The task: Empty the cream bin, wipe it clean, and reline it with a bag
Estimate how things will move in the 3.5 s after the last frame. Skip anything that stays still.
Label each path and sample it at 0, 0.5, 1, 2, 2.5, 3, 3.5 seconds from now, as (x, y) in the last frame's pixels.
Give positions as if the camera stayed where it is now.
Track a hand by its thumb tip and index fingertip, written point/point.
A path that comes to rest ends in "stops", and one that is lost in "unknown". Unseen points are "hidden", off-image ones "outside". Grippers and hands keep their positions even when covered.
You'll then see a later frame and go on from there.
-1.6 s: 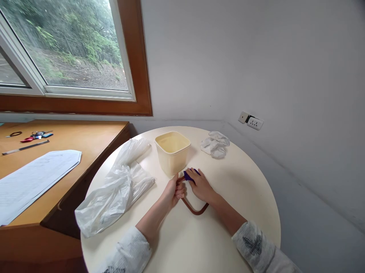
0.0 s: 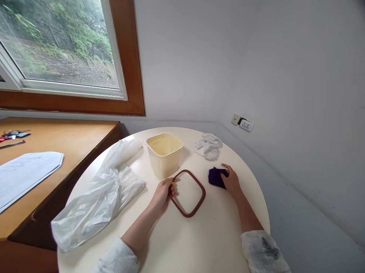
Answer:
brown square bin rim: (188, 193) (186, 192) (212, 179) (222, 182) (223, 183) stops
large white plastic bag: (102, 197) (102, 197) (102, 197) (102, 197) (107, 202) (152, 222) (159, 220)
left hand: (174, 176)/(177, 181) (172, 176)/(176, 180) (176, 178)/(181, 180) (122, 183)/(138, 174) (85, 206)/(120, 181) (141, 226)/(160, 200) (138, 230)/(147, 188)
right hand: (222, 173)/(222, 164) (200, 181)/(198, 178) (224, 173)/(222, 172) (232, 175)/(228, 173) (227, 177)/(221, 174) (159, 217)/(160, 192) (180, 200)/(172, 198)

